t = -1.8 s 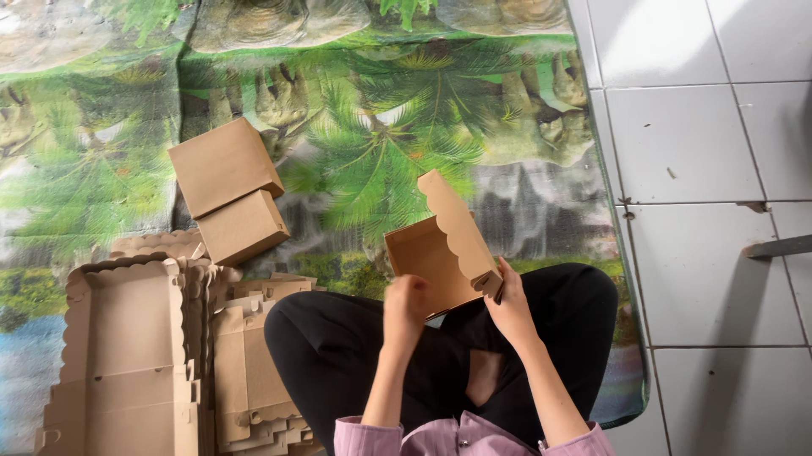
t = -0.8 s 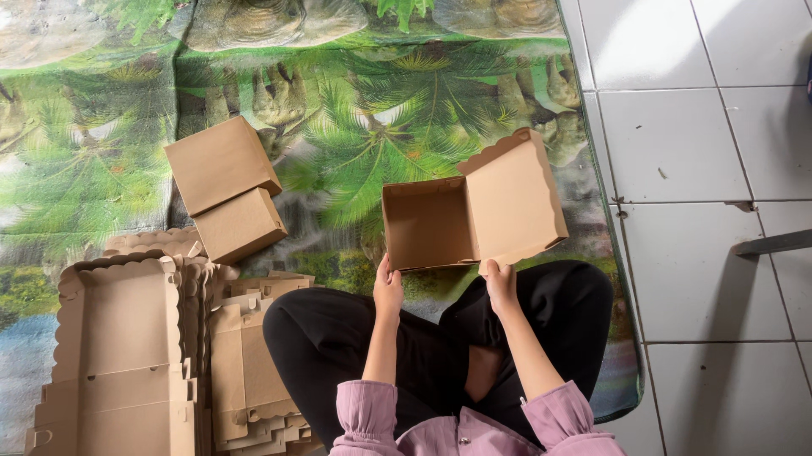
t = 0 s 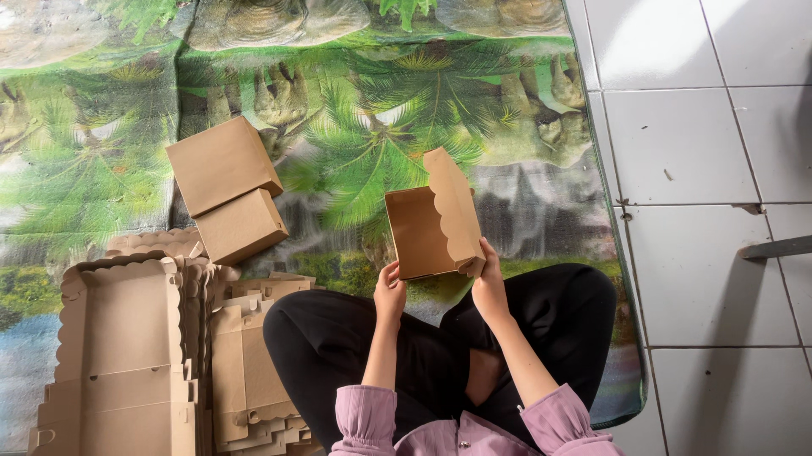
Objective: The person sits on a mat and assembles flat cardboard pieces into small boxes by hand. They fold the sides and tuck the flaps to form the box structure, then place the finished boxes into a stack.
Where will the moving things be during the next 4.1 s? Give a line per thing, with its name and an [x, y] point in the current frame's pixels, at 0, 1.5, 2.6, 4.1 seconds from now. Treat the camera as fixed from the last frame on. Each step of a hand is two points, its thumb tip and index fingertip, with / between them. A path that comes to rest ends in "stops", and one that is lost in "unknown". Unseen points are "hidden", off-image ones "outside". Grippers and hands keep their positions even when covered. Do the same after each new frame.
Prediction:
left hand: [403, 283]/[399, 262] [441, 322]/[448, 298] [386, 266]/[392, 256] [370, 272]/[367, 256]
right hand: [480, 265]/[484, 239] [694, 445]/[711, 416] [640, 294]/[620, 267] [474, 246]/[489, 230]

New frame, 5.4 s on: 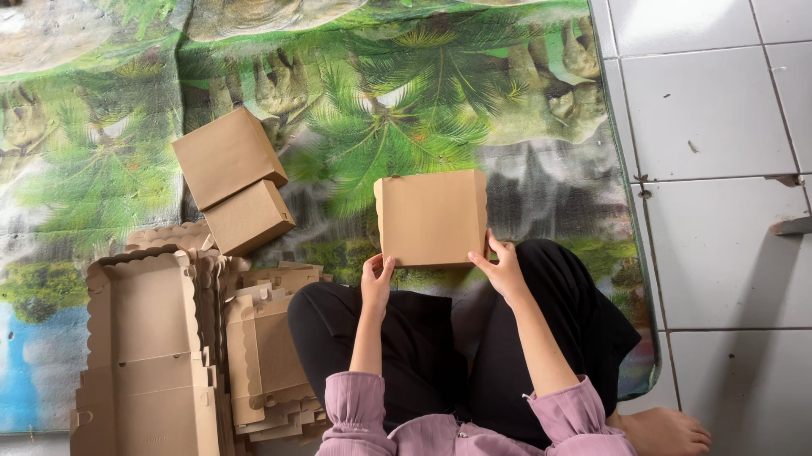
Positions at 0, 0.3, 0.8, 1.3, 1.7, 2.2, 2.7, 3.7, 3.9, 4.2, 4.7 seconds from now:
square cardboard box with scalloped lid: [431, 219] [430, 217] [430, 218] [431, 219] [430, 217] [433, 222] [434, 220] [432, 221] [429, 224] [431, 245] [435, 246]
left hand: [392, 256]/[381, 256] [394, 256]/[383, 254] [395, 256]/[382, 253] [397, 257]/[386, 253] [396, 252]/[387, 251] [410, 267]/[401, 267] [420, 273]/[403, 247] [422, 276]/[412, 248] [410, 271]/[387, 243] [390, 261]/[382, 252] [399, 265]/[388, 253]
right hand: [470, 254]/[490, 230] [471, 251]/[490, 231] [470, 254]/[485, 234] [472, 254]/[487, 237] [472, 250]/[485, 232] [484, 249]/[496, 224] [441, 267]/[440, 237] [467, 247]/[481, 219] [477, 242]/[491, 225] [465, 248]/[478, 241] [472, 232]/[487, 216]

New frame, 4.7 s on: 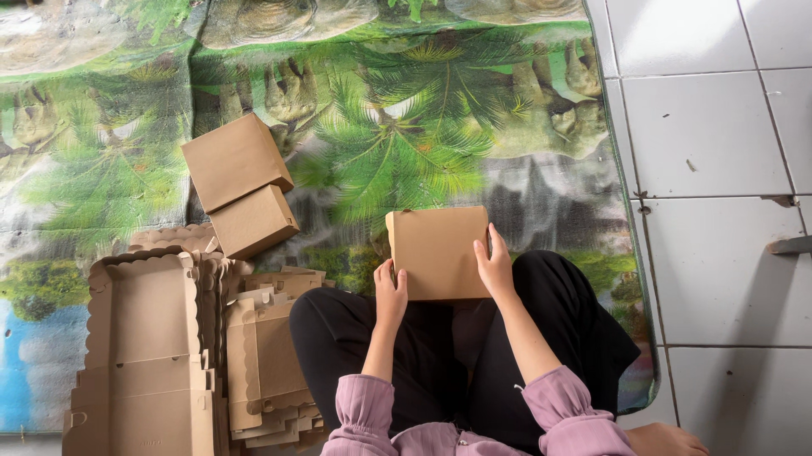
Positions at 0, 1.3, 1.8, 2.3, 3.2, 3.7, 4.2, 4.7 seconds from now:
left hand: [403, 272]/[392, 260] [397, 267]/[386, 242] [373, 234]/[381, 233] [383, 230]/[383, 234] [411, 280]/[388, 259] [444, 311]/[392, 262] [426, 308]/[394, 258] [417, 308]/[396, 260]
right hand: [477, 241]/[492, 226] [468, 242]/[482, 222] [467, 238]/[480, 221] [462, 238]/[475, 223] [469, 238]/[484, 223] [442, 263]/[422, 245] [425, 237]/[403, 216] [421, 227]/[408, 219]

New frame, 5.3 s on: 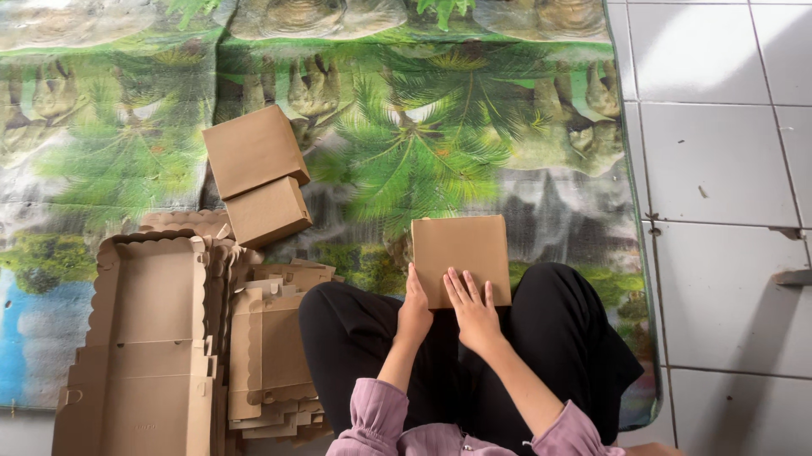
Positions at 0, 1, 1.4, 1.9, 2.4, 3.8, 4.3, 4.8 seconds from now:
square cardboard box with scalloped lid: [461, 261] [447, 245] [442, 243] [423, 230] [301, 152] [241, 140] stops
left hand: [427, 312]/[410, 264] [425, 299]/[403, 268] [422, 289]/[398, 265] [385, 297]/[368, 274] [333, 293]/[330, 287] [334, 288]/[333, 283] [329, 287]/[328, 275] [279, 364]/[242, 367]
right hand: [475, 324]/[447, 278] [482, 273]/[495, 262] [485, 269]/[493, 261] [476, 263]/[479, 259] [359, 186]/[366, 180] [342, 236]/[347, 230] [403, 326]/[408, 328] [439, 336]/[437, 346]

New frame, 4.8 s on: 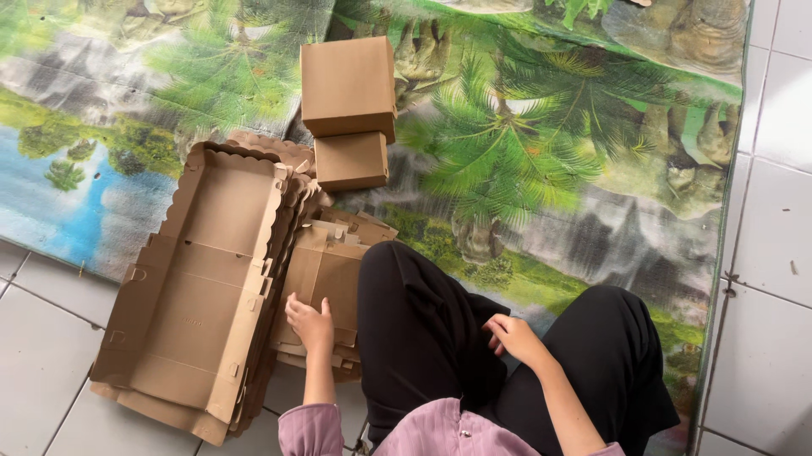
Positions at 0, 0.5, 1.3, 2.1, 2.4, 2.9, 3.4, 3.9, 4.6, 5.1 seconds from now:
flat die-cut cardboard box blank: [321, 285] [308, 286] [524, 287] [491, 302] [514, 271] [533, 257] [472, 92] [507, 220] [514, 241] [518, 227]
left hand: [325, 302]/[292, 294] [337, 285]/[334, 280] [492, 277]/[514, 287] [487, 309]/[490, 315] [410, 304]/[411, 260] [429, 277]/[415, 257] [417, 190]/[429, 173] [479, 281]/[500, 277] [477, 266]/[474, 244] [482, 296]/[487, 278]
right hand: [490, 324]/[484, 332] [509, 312]/[499, 310] [647, 308]/[619, 282] [562, 307]/[555, 292] [617, 316]/[624, 300] [623, 326]/[631, 304] [635, 317]/[652, 290] [561, 325]/[559, 303] [514, 312]/[502, 276] [518, 297]/[509, 258]

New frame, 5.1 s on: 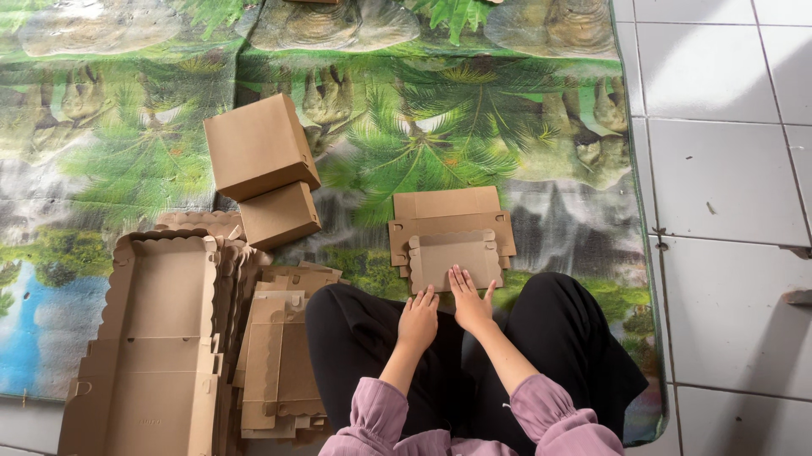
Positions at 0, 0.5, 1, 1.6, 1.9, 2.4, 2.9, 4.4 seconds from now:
left hand: [435, 316]/[437, 297] [436, 318]/[436, 294] [436, 319]/[436, 295] [435, 314]/[436, 291] [437, 314]/[438, 289] [435, 315]/[438, 288] [434, 314]/[438, 285] [433, 305]/[427, 275]
right hand: [468, 307]/[450, 272] [469, 302]/[466, 270] [484, 291]/[502, 264] [481, 295]/[479, 266] [480, 295]/[476, 262] [483, 283]/[477, 250] [480, 303]/[478, 274] [472, 311]/[478, 290]

